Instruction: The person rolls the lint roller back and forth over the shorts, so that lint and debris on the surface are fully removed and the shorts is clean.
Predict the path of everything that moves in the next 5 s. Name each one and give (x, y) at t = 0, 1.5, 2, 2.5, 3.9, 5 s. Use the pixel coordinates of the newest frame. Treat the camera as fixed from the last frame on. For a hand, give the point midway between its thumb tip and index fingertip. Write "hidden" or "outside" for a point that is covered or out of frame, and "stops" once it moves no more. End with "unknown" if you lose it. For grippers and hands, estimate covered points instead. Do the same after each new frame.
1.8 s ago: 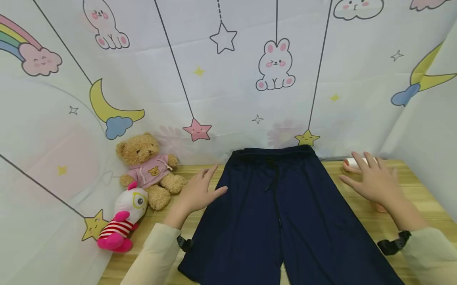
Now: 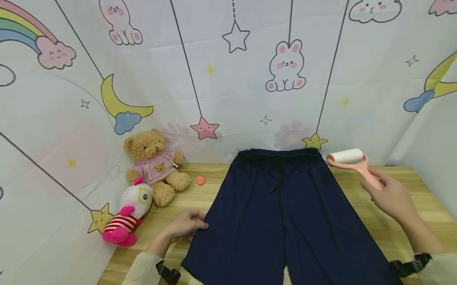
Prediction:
pink lint roller with white roll: (359, 167) (226, 221) (230, 223) (243, 226) (299, 241) (286, 237)
right hand: (357, 174) (230, 221) (233, 224) (245, 228) (303, 241) (291, 238)

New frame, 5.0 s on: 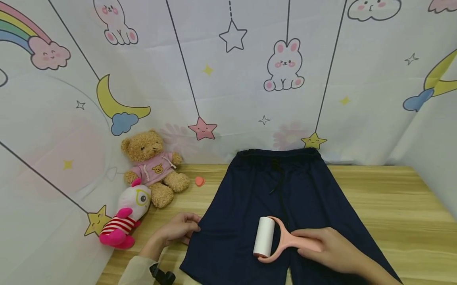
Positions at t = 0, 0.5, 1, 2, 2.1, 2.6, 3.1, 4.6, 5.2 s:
pink lint roller with white roll: (285, 238) (270, 232) (257, 229) (225, 225) (225, 225) (225, 225) (228, 209) (247, 193) (262, 195)
right hand: (290, 240) (274, 234) (261, 231) (228, 227) (227, 227) (227, 228) (231, 212) (248, 194) (264, 197)

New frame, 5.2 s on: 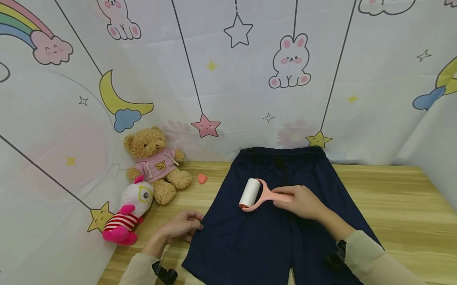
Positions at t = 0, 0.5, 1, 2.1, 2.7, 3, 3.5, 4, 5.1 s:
pink lint roller with white roll: (266, 194) (280, 196) (293, 198) (271, 193) (256, 192) (249, 191) (242, 189) (233, 188) (236, 182)
right hand: (268, 196) (282, 198) (295, 199) (273, 195) (257, 193) (250, 192) (244, 190) (235, 190) (237, 185)

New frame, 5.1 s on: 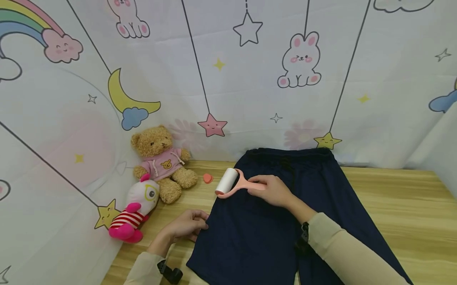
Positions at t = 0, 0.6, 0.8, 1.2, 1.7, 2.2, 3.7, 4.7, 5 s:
pink lint roller with white roll: (242, 182) (253, 173) (254, 173) (254, 172) (266, 173) (282, 175) (304, 180) (281, 176) (273, 175)
right hand: (243, 185) (254, 176) (255, 175) (256, 174) (268, 175) (283, 177) (307, 182) (284, 178) (275, 177)

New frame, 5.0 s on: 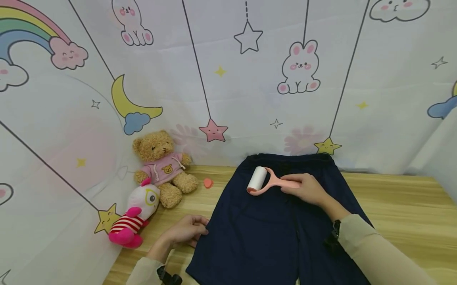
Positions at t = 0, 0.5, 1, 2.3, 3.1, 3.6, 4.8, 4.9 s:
pink lint roller with white roll: (273, 180) (261, 181) (255, 178) (301, 175) (320, 180) (321, 178) (339, 184) (342, 185)
right hand: (276, 182) (263, 182) (257, 180) (305, 179) (323, 182) (324, 180) (343, 186) (346, 186)

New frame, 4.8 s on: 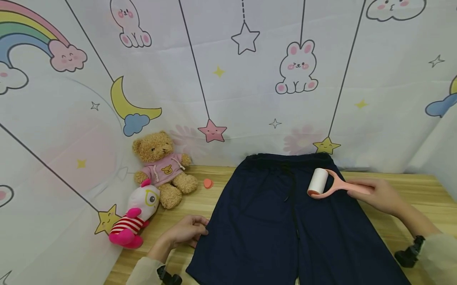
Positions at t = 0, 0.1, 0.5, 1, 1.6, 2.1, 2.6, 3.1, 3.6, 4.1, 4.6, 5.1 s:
pink lint roller with white roll: (338, 183) (341, 184) (360, 187) (378, 192) (387, 195) (378, 193) (363, 187) (344, 185) (326, 182) (318, 181) (322, 182) (325, 196)
right hand: (342, 185) (345, 185) (363, 189) (382, 194) (393, 198) (383, 196) (369, 191) (349, 187) (330, 183) (322, 183) (326, 184) (329, 197)

